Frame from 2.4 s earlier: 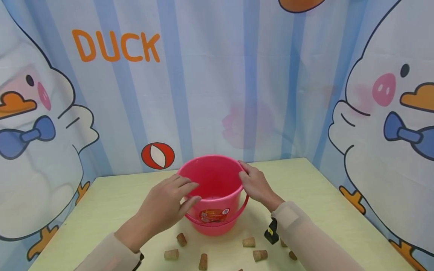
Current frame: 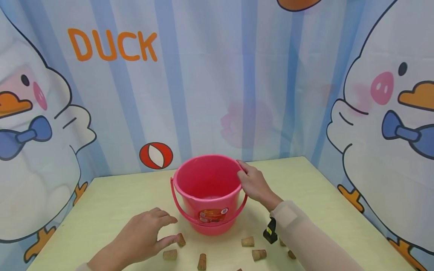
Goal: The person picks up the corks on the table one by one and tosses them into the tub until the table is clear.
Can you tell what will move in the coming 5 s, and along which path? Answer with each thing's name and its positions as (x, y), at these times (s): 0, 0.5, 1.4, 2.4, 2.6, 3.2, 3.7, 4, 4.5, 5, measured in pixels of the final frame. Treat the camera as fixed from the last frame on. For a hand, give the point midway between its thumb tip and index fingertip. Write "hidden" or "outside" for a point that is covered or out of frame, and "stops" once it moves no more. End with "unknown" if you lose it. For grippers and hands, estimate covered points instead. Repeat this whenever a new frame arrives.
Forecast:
light tan cork: (170, 254) (170, 254) (170, 254) (171, 255) (171, 254) (171, 255) (174, 252) (176, 250) (178, 248) (181, 246)
left hand: (181, 225) (179, 232) (177, 245) (174, 250) (174, 251) (174, 250) (177, 249) (180, 249) (184, 246) (186, 245)

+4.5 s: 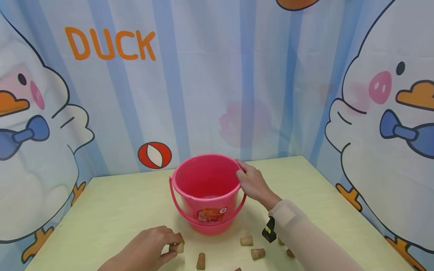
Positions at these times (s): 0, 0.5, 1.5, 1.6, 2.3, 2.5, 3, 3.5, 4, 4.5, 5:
light tan cork: (176, 248) (179, 245) (182, 236) (183, 236) (189, 227) (190, 225) (192, 220) (192, 213) (193, 205) (195, 195) (199, 191)
left hand: (183, 246) (185, 244) (189, 234) (190, 233) (194, 227) (194, 224) (195, 219) (197, 212) (197, 205) (198, 197) (201, 191)

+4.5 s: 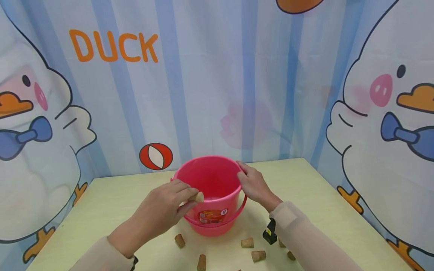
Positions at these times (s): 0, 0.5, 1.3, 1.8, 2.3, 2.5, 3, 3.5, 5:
light tan cork: (197, 196) (200, 192) (204, 186) hidden hidden hidden hidden hidden hidden
left hand: (200, 198) (202, 193) (205, 186) (207, 185) (203, 187) (200, 189) (195, 194) (189, 201) (182, 221)

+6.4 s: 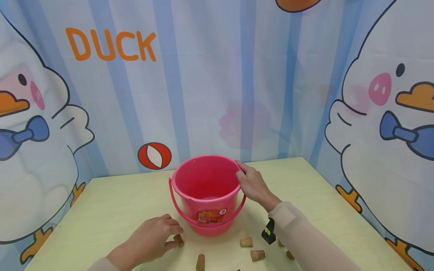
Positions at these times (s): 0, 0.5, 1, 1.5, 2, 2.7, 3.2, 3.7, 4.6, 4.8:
dark brown cork: (179, 240) (179, 240) (179, 241) (179, 241) (178, 242) (176, 243) (176, 243) (179, 242) (183, 231) (182, 228)
left hand: (184, 234) (184, 235) (185, 236) (183, 236) (183, 238) (182, 240) (183, 241) (185, 239) (189, 229) (189, 226)

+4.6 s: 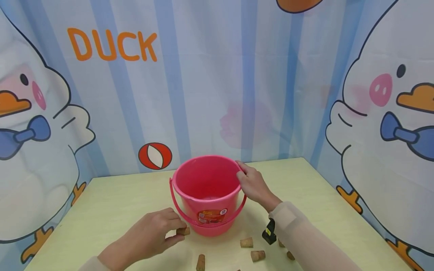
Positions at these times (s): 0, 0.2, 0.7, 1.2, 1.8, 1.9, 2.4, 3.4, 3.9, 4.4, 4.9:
dark brown cork: (183, 231) (183, 228) (184, 222) (187, 217) (190, 207) (191, 205) (195, 193) (200, 187) (203, 196) hidden hidden
left hand: (189, 229) (189, 226) (190, 220) (194, 214) (195, 206) (195, 204) (197, 194) (202, 187) (202, 185) (201, 186) (198, 190)

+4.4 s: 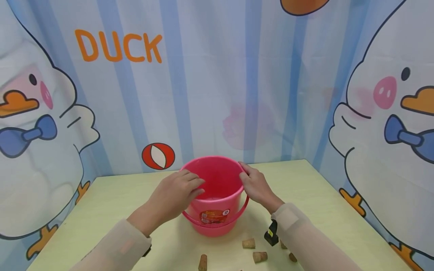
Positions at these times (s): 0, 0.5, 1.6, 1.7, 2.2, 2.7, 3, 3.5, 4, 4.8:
left hand: (204, 186) (202, 190) (201, 203) (201, 204) (204, 212) (204, 221) (205, 224) (206, 230) (209, 235) (208, 246)

